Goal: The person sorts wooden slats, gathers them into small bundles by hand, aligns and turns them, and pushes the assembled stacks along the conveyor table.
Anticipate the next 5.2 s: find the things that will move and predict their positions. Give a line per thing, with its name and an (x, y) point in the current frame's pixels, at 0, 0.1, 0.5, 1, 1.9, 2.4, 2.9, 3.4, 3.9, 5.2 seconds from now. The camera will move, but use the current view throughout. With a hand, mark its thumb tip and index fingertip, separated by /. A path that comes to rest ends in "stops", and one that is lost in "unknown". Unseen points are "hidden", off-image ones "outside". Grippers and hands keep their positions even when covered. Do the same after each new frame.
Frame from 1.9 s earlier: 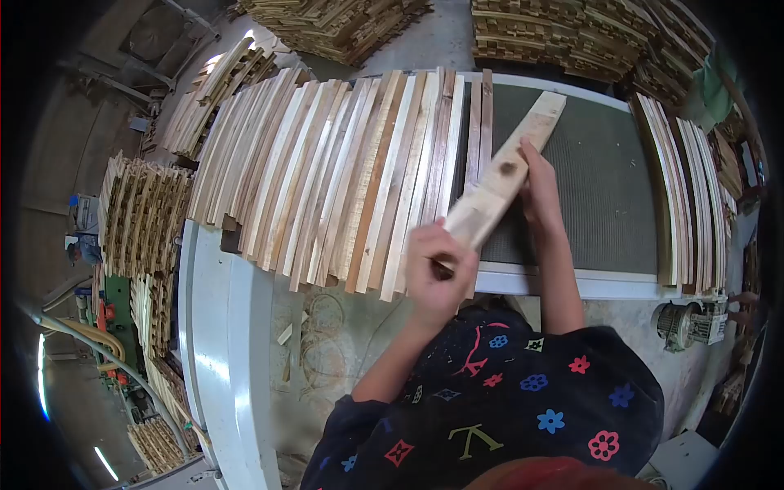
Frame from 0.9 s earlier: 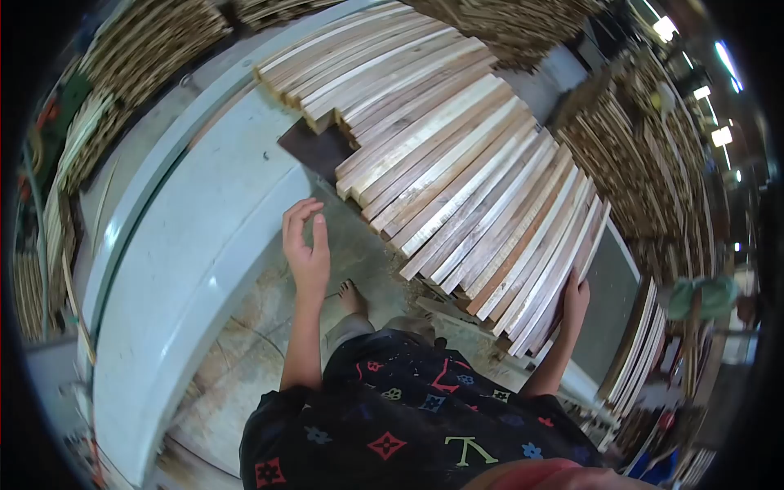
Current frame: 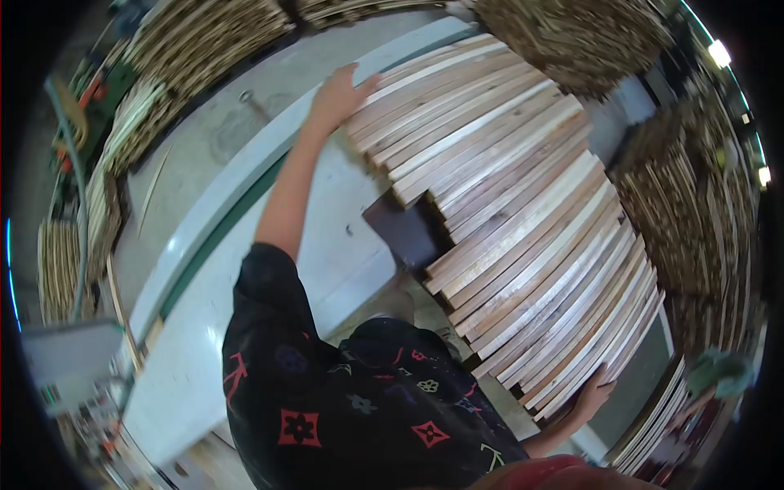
pale wooden slat with dark knot: (616, 365) (615, 364) (640, 344) (629, 347) (625, 351) (617, 344) stops
wide row of wooden slats: (514, 220) (516, 209) (535, 236) (525, 242) (508, 232) (578, 303) stops
small bundle of tan slats: hidden hidden hidden hidden hidden (658, 429) (656, 418) (632, 416) (627, 378) (626, 371)
left hand: (378, 78)/(362, 76) (396, 73)/(375, 86) (387, 84)/(354, 103) (376, 94)/(360, 117) (290, 97)/(298, 94) (336, 232)/(321, 209) (481, 374)/(460, 324) (496, 349)/(457, 326) (505, 357)/(469, 331) (487, 345)/(462, 328)
right hand: (604, 368)/(614, 379) (604, 365)/(614, 383) (610, 364)/(624, 376) (618, 356)/(631, 364) (580, 406)/(588, 404) (605, 429)/(609, 424) (627, 435)/(641, 441) (611, 429)/(632, 429) (619, 377)/(634, 379) (619, 379)/(621, 377)

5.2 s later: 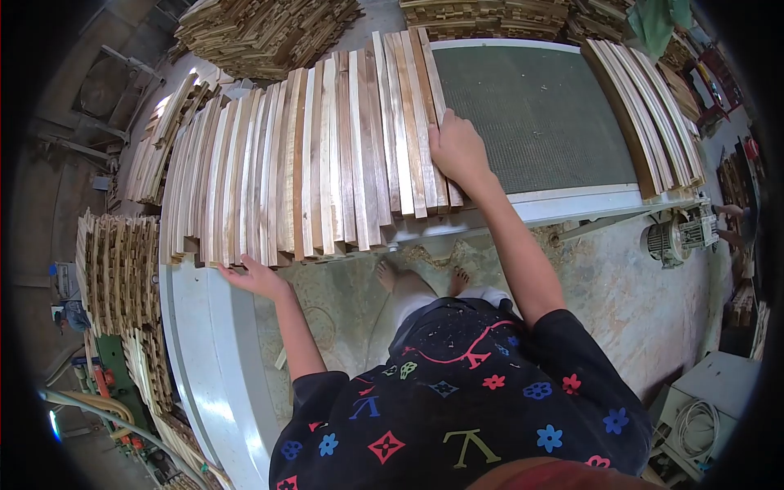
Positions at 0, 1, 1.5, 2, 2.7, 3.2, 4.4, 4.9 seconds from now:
small bundle of tan slats: (423, 116) (412, 107) (424, 103) (422, 98) (401, 95) stops
plain light wooden slat: hidden hidden (413, 99) (414, 100) (415, 102) (451, 107) (417, 121) (386, 123)
left hand: (243, 256)/(218, 263) (330, 147)/(331, 121) (404, 36)/(396, 29) (404, 19)/(400, 24) (248, 102)/(267, 101) (360, 175)/(379, 170) (374, 170)/(371, 148) (393, 139)/(376, 110)
right hand: (431, 129)/(448, 124) (441, 160)/(452, 134) (434, 210)/(430, 159) (438, 203)/(429, 158) (572, 125)/(497, 86) (480, 75)/(468, 75) (414, 94)/(418, 88) (622, 174)/(654, 171)

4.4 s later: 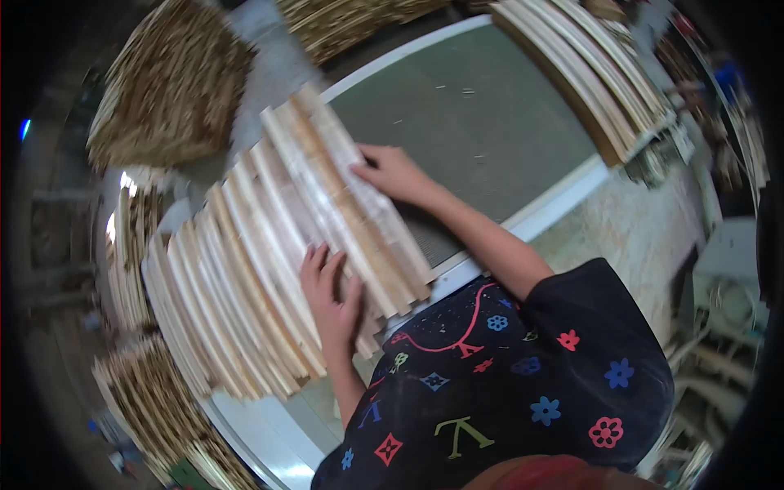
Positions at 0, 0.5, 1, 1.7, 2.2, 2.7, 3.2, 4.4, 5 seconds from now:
plain light wooden slat: (368, 184) (337, 199) (337, 199) hidden hidden hidden hidden hidden hidden
small bundle of pinkish slats: (570, 76) (570, 76) (551, 73) (351, 168) (352, 183) (348, 183) (349, 179) (354, 178) (356, 177)
left hand: (357, 279)/(342, 255) (357, 233)/(325, 207) (357, 232)/(317, 208) (348, 238)/(305, 221) (359, 239)/(305, 220) (365, 244)/(303, 224) stops
right hand: (355, 168)/(353, 153) (599, 160)/(631, 145) (553, 95)/(575, 62) (351, 175)/(366, 138) (373, 180)/(371, 152) (370, 179)/(369, 152) (374, 176)/(371, 153) stops

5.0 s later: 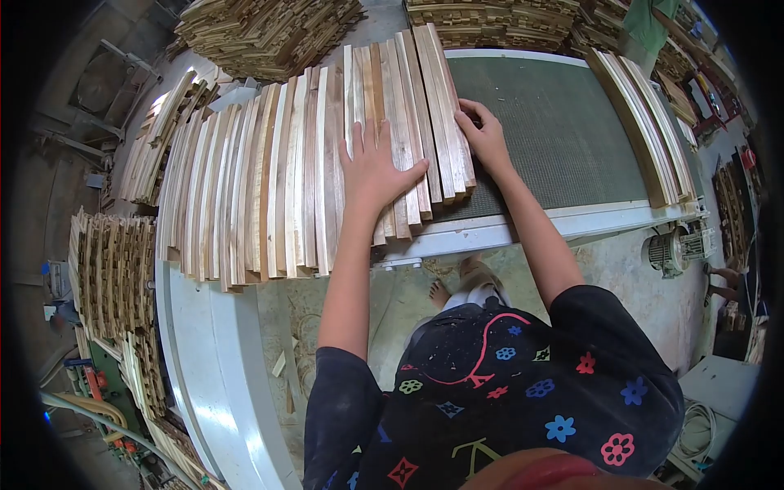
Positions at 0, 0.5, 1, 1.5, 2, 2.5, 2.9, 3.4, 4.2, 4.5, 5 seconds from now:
small bundle of pinkish slats: (439, 113) (438, 115) (438, 115) (436, 114) (434, 117) (435, 111) (434, 113) (436, 114) (430, 134) stops
pair of brownish wooden slats: hidden hidden hidden hidden hidden hidden hidden (419, 115) (423, 144) (491, 214) (519, 229)
left hand: (423, 166)/(380, 122) (424, 166)/(381, 121) (422, 165)/(379, 122) (421, 159)/(378, 122) (425, 162)/(379, 122) (417, 152)/(377, 122) (422, 158)/(376, 123) (454, 214)/(414, 174) (452, 296)/(418, 265) (446, 351)/(434, 319) (472, 318)/(471, 270)
right hand: (458, 115)/(460, 104) (459, 115)/(460, 104) (459, 115)/(460, 105) (460, 114)/(459, 108) (460, 113)/(457, 108) (461, 96)/(460, 90) (444, 88)/(445, 77) (393, 33)/(397, 27) (397, 38)/(402, 20) (534, 72)/(527, 47) (542, 216)/(515, 194)

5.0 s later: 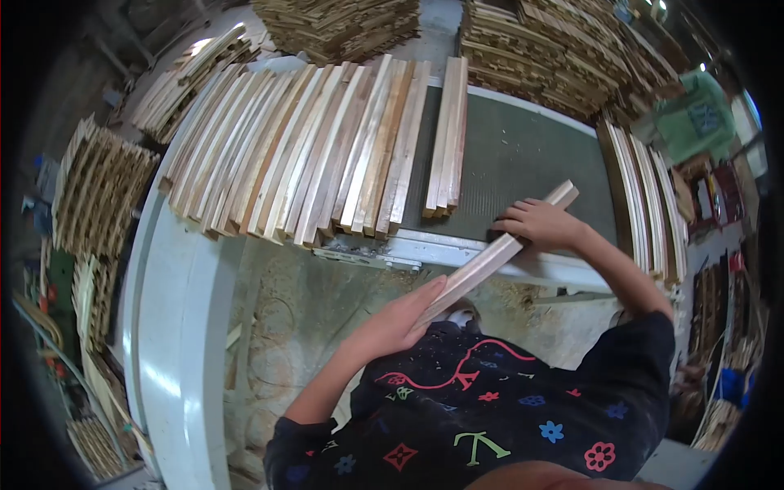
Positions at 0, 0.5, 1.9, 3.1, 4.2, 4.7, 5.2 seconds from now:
small bundle of pinkish slats: (448, 135) (448, 135) (446, 130) (428, 129) hidden hidden hidden
pair of brownish wooden slats: (496, 255) (508, 118) (470, 128) (442, 138) hidden hidden hidden
bundle of five brown and white slats: (631, 196) (631, 196) (631, 196) (610, 192) (489, 220) (470, 252) (480, 249)
left hand: (431, 324)/(442, 276) (314, 306)/(308, 287) (472, 203)/(438, 166) (406, 182)/(387, 146) (466, 256)/(506, 273) (437, 268)/(470, 282) (440, 266)/(477, 269)
right hand: (520, 251)/(500, 223) (498, 123)/(517, 118) (436, 122)/(482, 108) (615, 227)/(636, 223) (489, 246)/(536, 220) (493, 284)/(501, 268) (520, 266)/(514, 251)

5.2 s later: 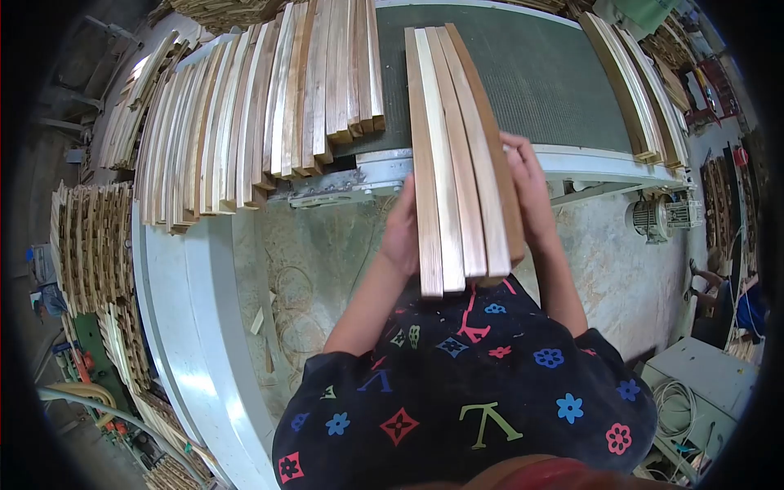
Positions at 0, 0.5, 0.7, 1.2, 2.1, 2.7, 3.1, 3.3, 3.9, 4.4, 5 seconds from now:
bundle of five brown and white slats: (456, 147) (468, 135) (462, 133) (456, 145) (461, 145) (451, 118) (408, 69) (394, 65) stops
bundle of brown and cream slats: (622, 83) (622, 83) (622, 83) (622, 83) (622, 83) (622, 83) (622, 83) (622, 83) (622, 83) (624, 85) (595, 133)
left hand: (407, 173)/(455, 167) (394, 125)/(449, 116) (393, 129)/(448, 120) (420, 195)/(462, 195) (417, 196)/(473, 200) (430, 172)/(475, 172) (392, 211)/(443, 218) (390, 216)/(429, 218) (477, 196)/(487, 191) (580, 202)/(576, 208) (576, 167)/(595, 174)
right hand: (503, 151)/(493, 138) (522, 114)/(501, 103) (534, 111)/(499, 102) (478, 195)/(489, 171) (497, 187)/(500, 165) (454, 180)/(485, 123) (389, 90)/(419, 45) (369, 81)/(397, 51) (601, 129)/(614, 113) (616, 103)/(641, 92) (622, 164)/(629, 141)

